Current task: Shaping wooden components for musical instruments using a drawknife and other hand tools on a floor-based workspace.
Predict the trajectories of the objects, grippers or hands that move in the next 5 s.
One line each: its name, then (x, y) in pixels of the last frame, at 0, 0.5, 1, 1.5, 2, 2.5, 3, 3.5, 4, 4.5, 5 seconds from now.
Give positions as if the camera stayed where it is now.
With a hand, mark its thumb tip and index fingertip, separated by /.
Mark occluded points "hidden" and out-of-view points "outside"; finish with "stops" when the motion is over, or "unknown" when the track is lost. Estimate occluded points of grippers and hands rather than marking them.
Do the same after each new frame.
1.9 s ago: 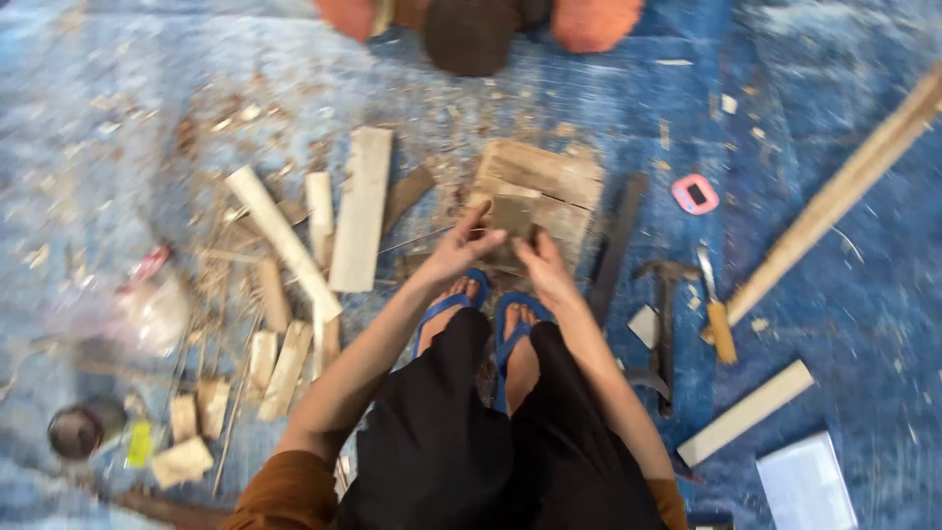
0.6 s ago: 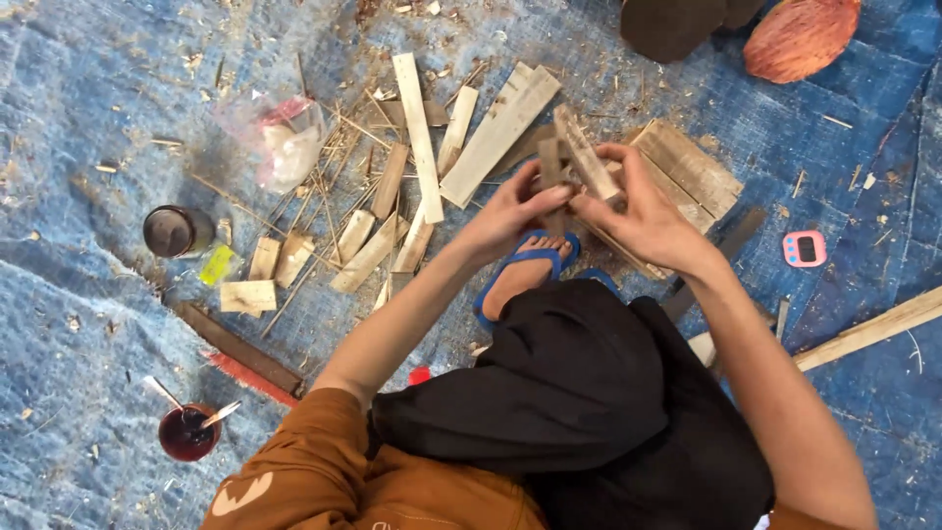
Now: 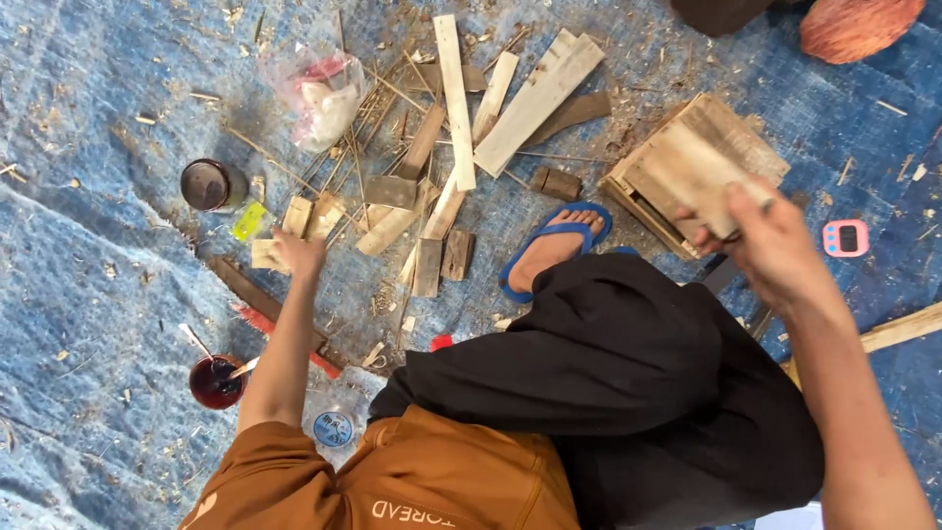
long pale wooden slat: (455, 102) (455, 102) (455, 102) (455, 102) (455, 102) (455, 102) (455, 102) (455, 102) (444, 83) (754, 13) outside
flat pale rectangular board: (706, 174) (734, 175) (747, 175) (750, 169) (757, 162) (749, 174) (670, 196) (473, 197) (473, 197) (473, 197) hidden
small dark wood piece: (390, 191) (390, 191) (390, 191) (390, 191) (399, 183) (449, 170) (412, 200) hidden hidden hidden hidden
small notched pale wood piece: (266, 255) (297, 255) (371, 240) (389, 273) (389, 273) (389, 273) (389, 273) (389, 273) (389, 273) (389, 273) hidden
left hand: (324, 241)/(278, 223) (298, 258)/(287, 227) (373, 217)/(383, 218) (406, 217)/(408, 187) (400, 196)/(407, 163) (430, 160)/(446, 150) (425, 174)/(409, 174) (441, 176)/(416, 153) (454, 134)/(442, 127) (628, 136)/(643, 109) outside
right hand: (731, 189)/(712, 176) (763, 184)/(733, 180) (779, 187)/(744, 183) (781, 182)/(747, 175) (787, 175)/(752, 167) (781, 189)/(749, 179) (683, 204)/(675, 214) (573, 229)/(561, 216) (616, 207)/(599, 194) (768, 183)/(842, 101) outside

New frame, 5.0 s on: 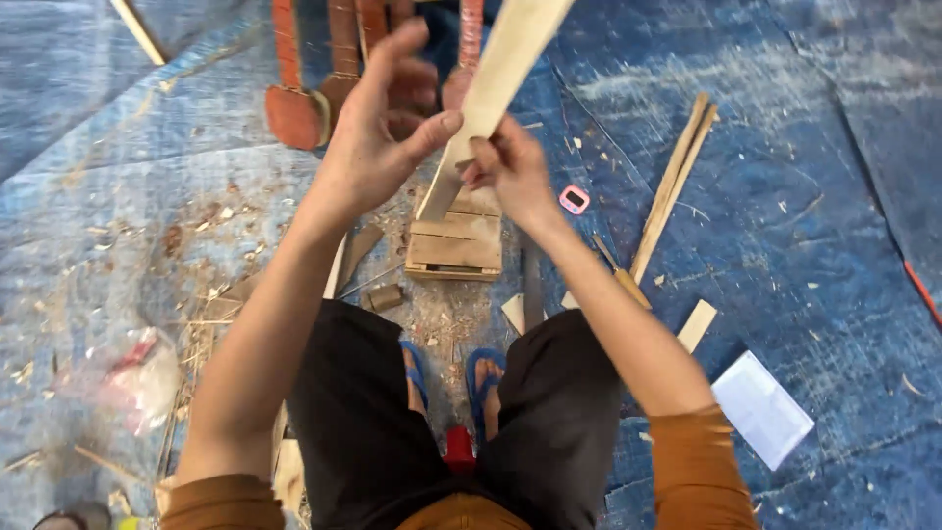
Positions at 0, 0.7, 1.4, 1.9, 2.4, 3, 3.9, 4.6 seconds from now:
long pale wooden slat: (490, 100) (379, 128) (379, 123) (404, 138) (398, 114) (360, 159) (377, 268) (383, 263)
slatted wooden work block: (455, 236) (455, 236) (419, 301) (409, 295) (447, 254) (444, 237) (444, 272) (444, 268)
left hand: (458, 137)/(422, 44) (376, 142)/(371, 127) (365, 162)/(361, 148) (366, 168)/(362, 155) (375, 149)/(371, 135) (322, 138)/(318, 132) (410, 282)/(398, 288) (411, 275)/(394, 270)
right hand: (476, 152)/(470, 121) (426, 236)/(426, 233) (394, 369)/(403, 345) (399, 345)/(405, 340) (431, 296)/(436, 293) (448, 277)/(449, 274) (472, 270)/(488, 292) (478, 274)/(501, 274)

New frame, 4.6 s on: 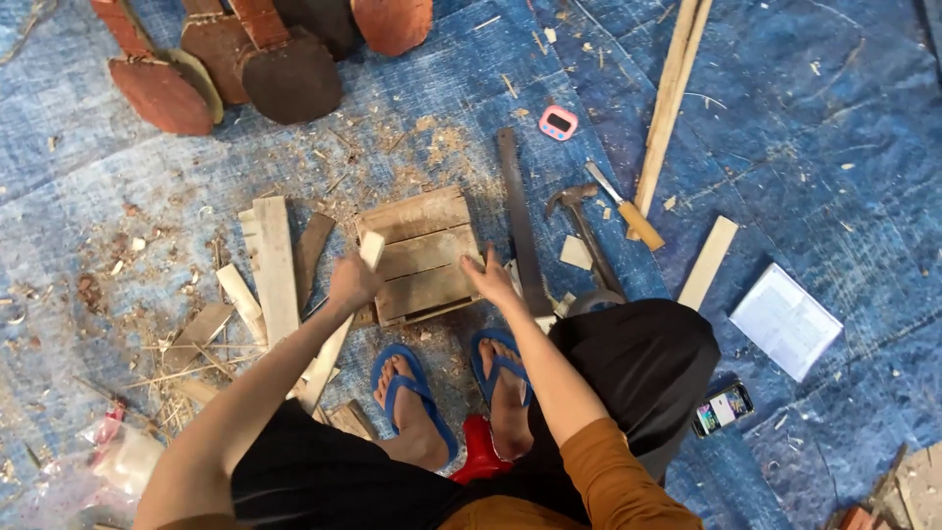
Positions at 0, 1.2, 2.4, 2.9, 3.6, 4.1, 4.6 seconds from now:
long pale wooden slat: (339, 327) (361, 233) (359, 240) (349, 236) (353, 230) (356, 235) (362, 225)
curved machete with ribbed handle: (592, 302) (568, 360) (442, 424) (433, 421) (440, 425) (433, 423) (447, 418)
left hand: (385, 269)/(364, 264) (370, 204)/(367, 207) (341, 239)/(345, 243) (337, 237)/(340, 238) (336, 235)/(342, 228) (341, 234)/(349, 229) (351, 232)/(355, 243)
right hand: (464, 255)/(491, 240) (566, 387)/(589, 377) (454, 367)/(441, 327) (443, 368)/(434, 331) (440, 364)/(432, 319) (440, 362)/(429, 312) (454, 363)/(445, 317)

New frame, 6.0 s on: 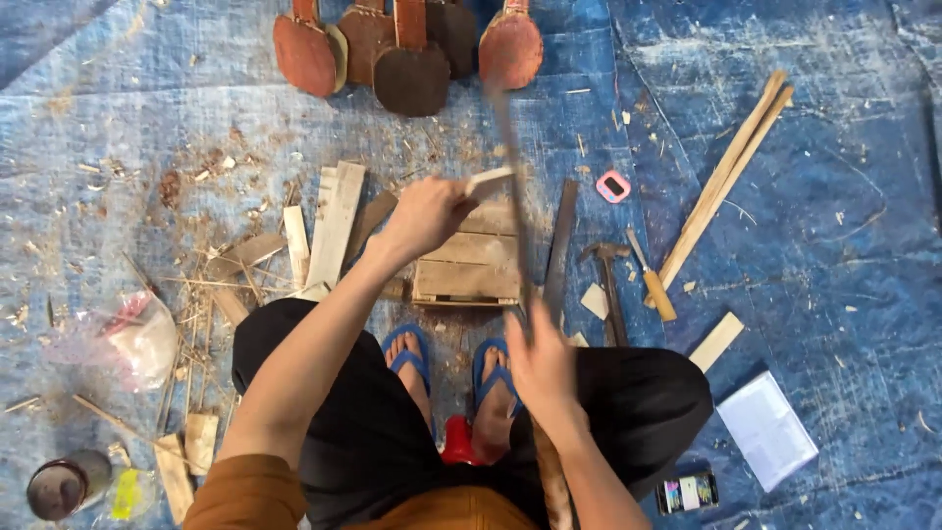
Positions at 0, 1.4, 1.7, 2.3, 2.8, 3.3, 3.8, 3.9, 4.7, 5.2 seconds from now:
long pale wooden slat: (486, 187) (485, 185) (505, 179) (468, 193) (471, 194) (481, 192) (469, 196) (470, 187) (462, 182) (451, 191)
curved machete with ribbed handle: (527, 312) (522, 303) (542, 312) (500, 305) (504, 307) (509, 306) (497, 312) (497, 303) (490, 302) (485, 304)
thin split wood strip: hidden hidden (549, 163) (497, 171) (497, 175) (510, 171) (498, 184) (501, 170) (499, 170) (521, 179)
left hand: (465, 206)/(458, 204) (470, 201)/(464, 200) (480, 188)/(473, 196) (453, 206)/(449, 205) (457, 192)/(462, 171) (436, 171)/(440, 158) (427, 164)/(429, 155) (427, 167)/(431, 158) (441, 185)/(438, 116) (456, 196)/(465, 179)
right hand: (510, 315)/(518, 274) (508, 298)/(504, 280) (518, 317)/(515, 297) (492, 309)/(487, 306) (498, 308)/(496, 311) (501, 310)/(502, 312) (489, 310)/(491, 307) (491, 308)/(488, 309) (482, 305)/(483, 303) (475, 302)/(466, 307)

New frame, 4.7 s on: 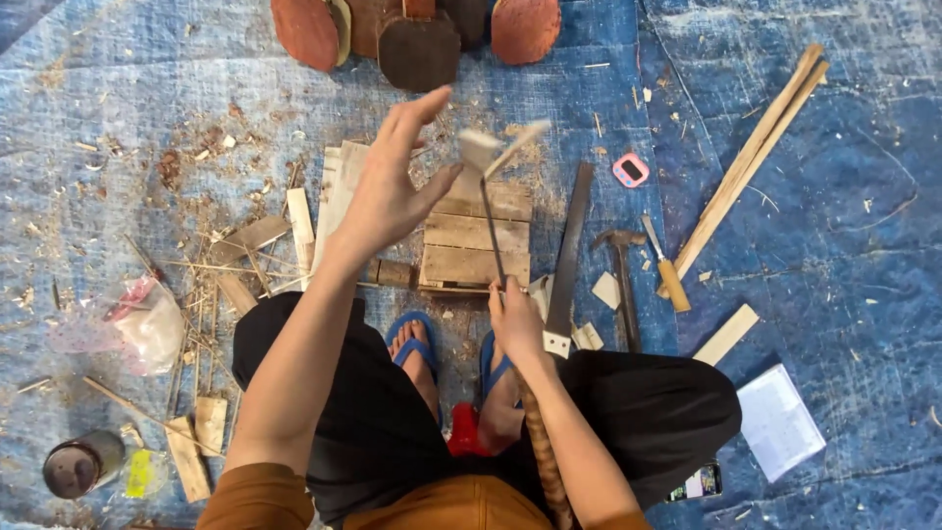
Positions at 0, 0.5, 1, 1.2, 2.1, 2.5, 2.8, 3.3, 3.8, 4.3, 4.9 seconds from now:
thin split wood strip: (515, 149) (538, 157) (499, 111) (494, 110) (493, 127) (515, 129) (523, 134) (523, 129) (538, 138) (531, 123) (560, 143)
left hand: (453, 170)/(450, 95) (469, 181)/(479, 164) (469, 166)/(467, 160) (467, 163)/(461, 156) (473, 163)/(465, 161) (477, 170)/(477, 166) (479, 170)/(483, 170) (484, 168)/(485, 164) (484, 170)/(486, 168) (488, 163)/(488, 161) (487, 163)/(486, 163)
right hand: (496, 292)/(496, 289) (488, 287)/(478, 292) (492, 273)/(482, 279) (490, 279)/(482, 287) (490, 288)/(483, 294) (494, 287)/(482, 289) (492, 284)/(488, 287) (497, 279)/(489, 278) (487, 279)/(478, 288) (502, 271)/(492, 276) (486, 269)/(493, 303)

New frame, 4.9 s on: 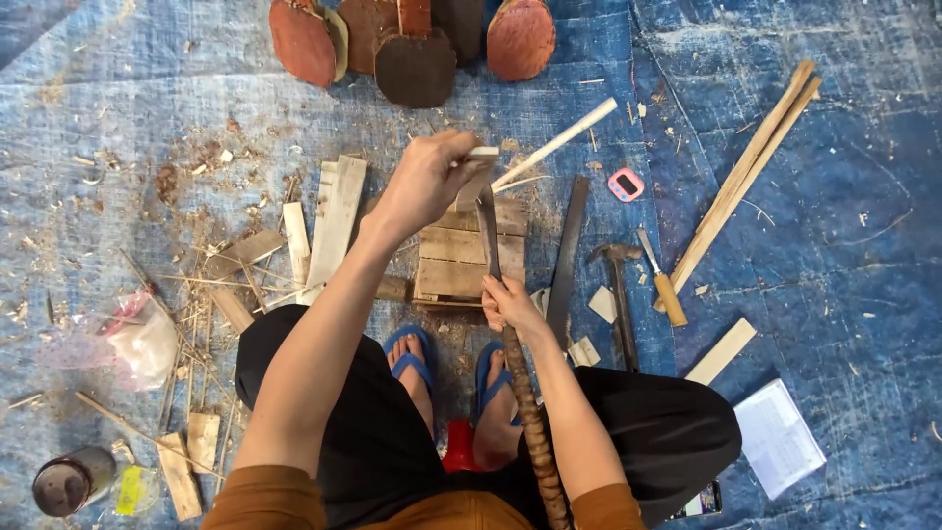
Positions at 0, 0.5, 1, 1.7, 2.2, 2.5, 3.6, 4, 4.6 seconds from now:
long pale wooden slat: (475, 175) (470, 170) (471, 168) (465, 167) (469, 159) (474, 163) (488, 145) (480, 158) (472, 166)
thin split wood strip: (556, 143) (518, 115) (567, 148) (540, 131) (528, 101) (544, 116) (568, 138) (560, 139) (558, 148)
left hand: (481, 163)/(480, 162) (474, 154)/(474, 149) (472, 155)/(471, 158) (471, 149)/(468, 151) (468, 140)/(456, 142) (469, 144)/(463, 146) (481, 139)/(478, 134) (495, 163)/(490, 147) (490, 176)/(495, 156)
right hand: (484, 270)/(491, 303) (483, 264)/(486, 269) (486, 266)/(482, 291) (485, 275)/(481, 292) (484, 269)/(485, 285) (488, 276)/(491, 283) (490, 292)/(500, 289) stops

